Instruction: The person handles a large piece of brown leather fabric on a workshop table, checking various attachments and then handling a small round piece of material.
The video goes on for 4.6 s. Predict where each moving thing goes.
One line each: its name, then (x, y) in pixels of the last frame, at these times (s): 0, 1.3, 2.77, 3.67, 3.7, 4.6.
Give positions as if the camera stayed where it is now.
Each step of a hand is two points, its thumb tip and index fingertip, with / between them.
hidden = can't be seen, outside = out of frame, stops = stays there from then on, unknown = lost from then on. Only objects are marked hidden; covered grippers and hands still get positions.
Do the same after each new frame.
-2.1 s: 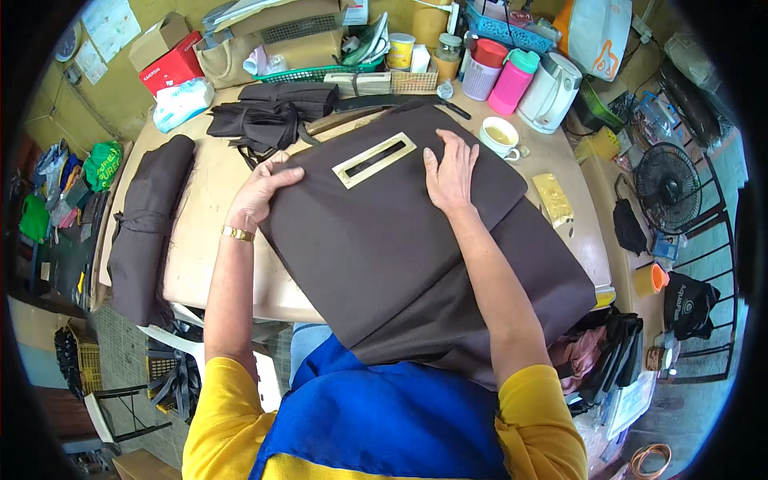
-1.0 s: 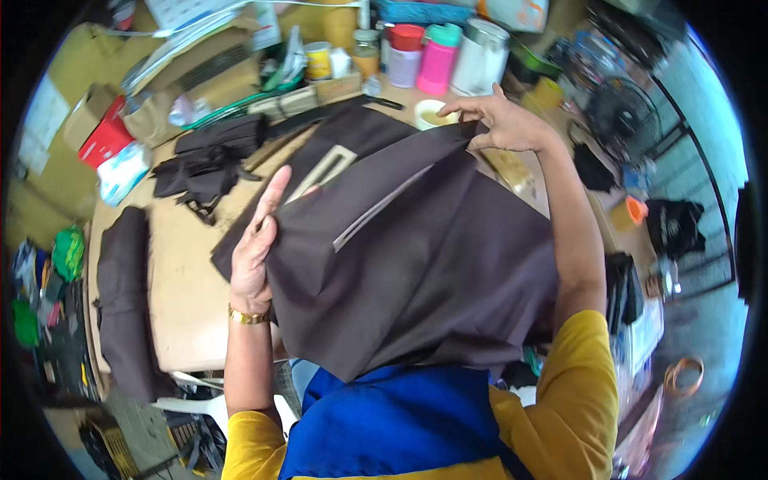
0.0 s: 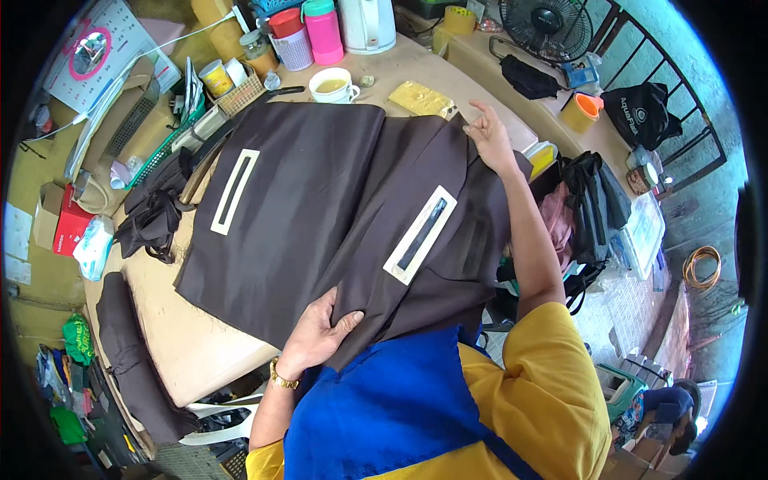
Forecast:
left hand: (365, 317)/(354, 287) (358, 269)/(345, 239) (382, 256)/(387, 213) (379, 254)/(383, 210) (379, 254)/(383, 210) (377, 279)/(379, 231)
right hand: (468, 129)/(470, 105) (460, 195)/(465, 166) (449, 217)/(455, 193) (447, 222)/(448, 199) (445, 225)/(445, 202) (423, 245)/(425, 220)

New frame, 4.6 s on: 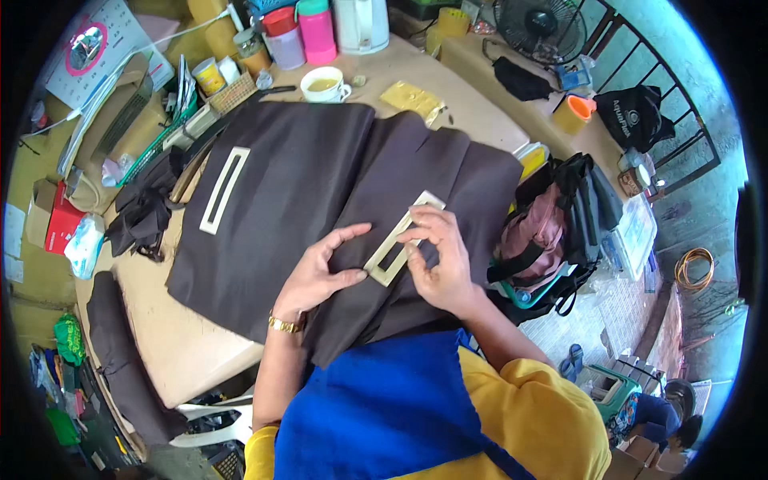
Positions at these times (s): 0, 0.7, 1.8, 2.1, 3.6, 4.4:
brown fabric panel with cream rectangular slot: (410, 228) (397, 237) (385, 237) (395, 243) (381, 231) (389, 233)
left hand: (367, 279)/(368, 231) (365, 274)/(369, 223) (369, 269)/(384, 235) (362, 267)/(377, 236) (377, 296)/(384, 241) (374, 304)/(366, 222)
right hand: (413, 246)/(415, 220) (393, 274)/(385, 256) (417, 262)/(418, 230) (428, 256)/(417, 249) (421, 220)/(404, 177) (460, 193)/(395, 193)

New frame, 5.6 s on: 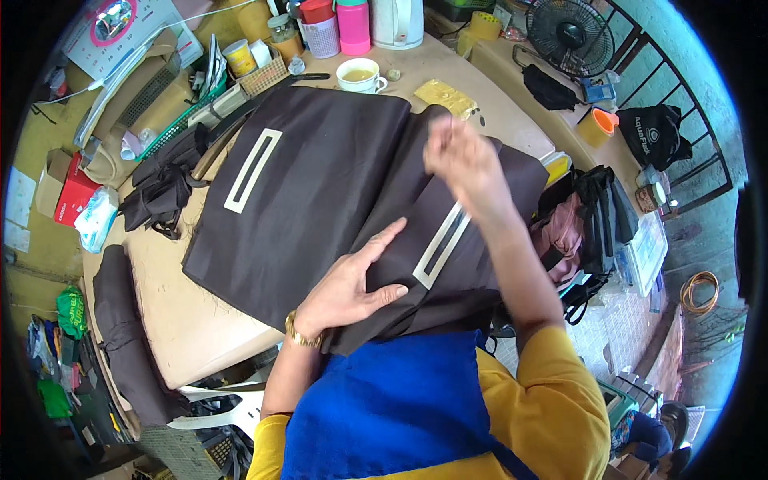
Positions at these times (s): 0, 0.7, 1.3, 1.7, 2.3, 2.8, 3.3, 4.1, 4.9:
small round yellowish-green lump: (394, 74) (400, 63) (352, 74) (271, 228) (303, 228) (293, 253) (285, 251) (296, 257) (258, 231)
left hand: (405, 295)/(399, 221) (263, 235)/(263, 228) (257, 233)/(258, 226) (260, 246)/(265, 215) (302, 253)/(287, 211) (274, 269)/(291, 233) (260, 253)/(280, 231) (314, 259)/(291, 244) (268, 232)/(256, 216)
right hand: (430, 159)/(434, 130) (404, 71)/(399, 55) (347, 81)/(353, 31) (279, 240)/(249, 203) (340, 293)/(360, 168) (435, 184)/(346, 149) (398, 246)/(345, 160) (397, 205)/(365, 135) (403, 232)/(354, 146)

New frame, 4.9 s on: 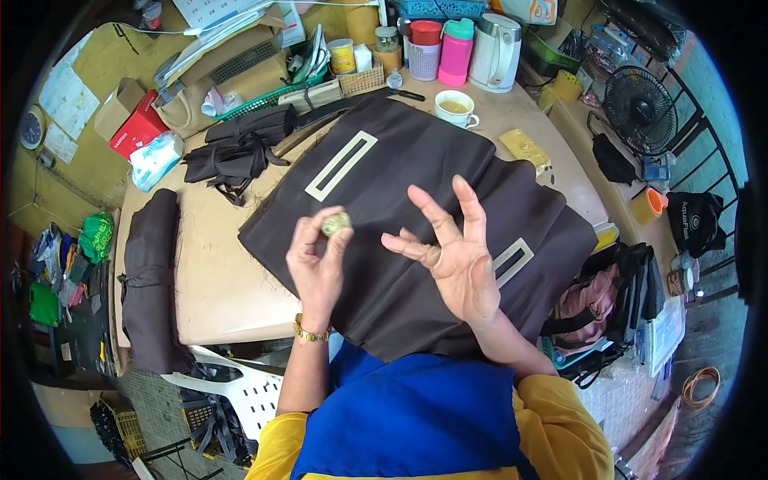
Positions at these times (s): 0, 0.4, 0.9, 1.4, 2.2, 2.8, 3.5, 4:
small round yellowish-green lump: (336, 224) (343, 249) (383, 258) (399, 234) (391, 230) (394, 229) (381, 231) (385, 231)
left hand: (350, 229)/(343, 210) (361, 260)/(349, 226) (403, 276)/(379, 239) (408, 242)/(389, 216) (397, 241)/(387, 219) (402, 241)/(387, 222) (375, 232)/(379, 221) (397, 240)/(381, 226)
right hand: (496, 258)/(457, 175) (497, 228)/(445, 181) (506, 220)/(406, 197) (442, 316)/(398, 211) (447, 280)/(411, 205) (439, 277)/(397, 214) (477, 262)/(423, 202) (393, 288)/(395, 213)

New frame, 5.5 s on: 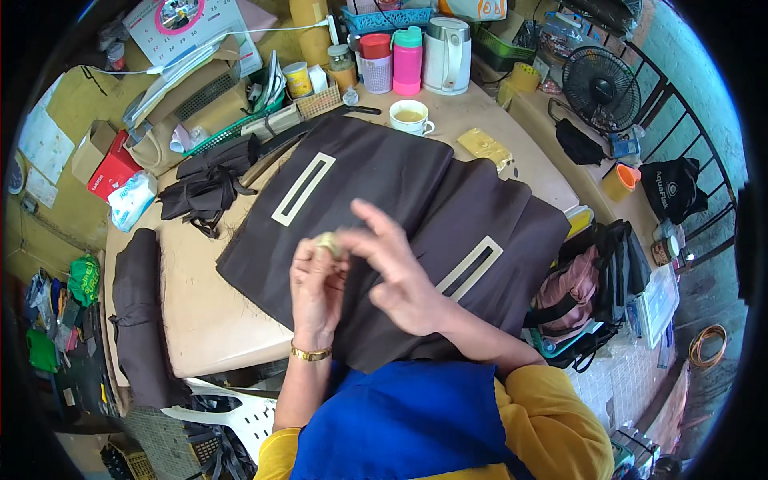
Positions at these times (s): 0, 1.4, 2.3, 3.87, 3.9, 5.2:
small round yellowish-green lump: (329, 246) (344, 244) (355, 252) (354, 250) (351, 249) (363, 259)
left hand: (317, 248)/(323, 244) (335, 247)/(341, 246) (339, 251)/(353, 250) (344, 251)/(351, 248) (344, 251)/(351, 248) (358, 258)/(361, 248)
right hand: (371, 292)/(356, 223) (371, 280)/(346, 228) (460, 215)/(392, 253) (426, 228)/(350, 233) (415, 235)/(344, 236) (403, 250)/(350, 239)

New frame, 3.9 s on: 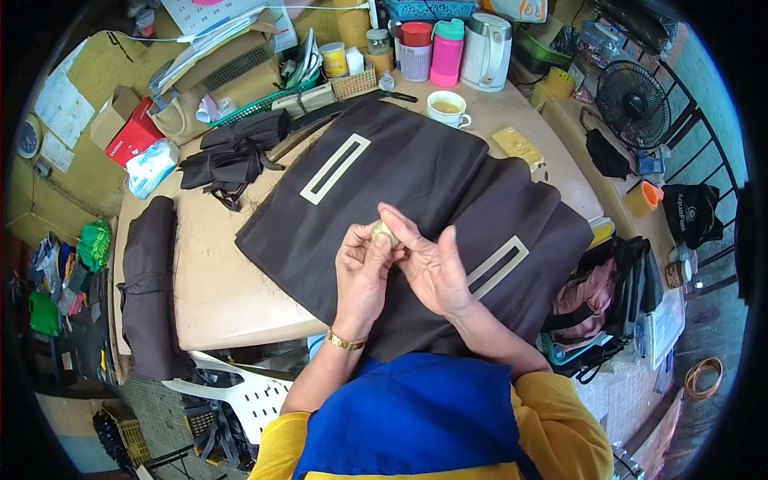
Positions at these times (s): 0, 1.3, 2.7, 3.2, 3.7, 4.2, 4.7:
small round yellowish-green lump: (384, 234) (396, 245) (395, 245) (392, 247) (394, 249) (394, 232) (397, 238)
left hand: (377, 235)/(385, 233) (391, 244)/(394, 234) (386, 244)/(395, 232) (400, 256)/(389, 238) (405, 256)/(389, 239) (379, 238)/(393, 227) (401, 251)/(390, 242)
right hand: (452, 227)/(379, 219) (442, 240)/(386, 224) (399, 282)/(417, 265) (382, 294)/(409, 248) (371, 309)/(405, 241) (491, 230)/(392, 220) (458, 246)/(389, 208)

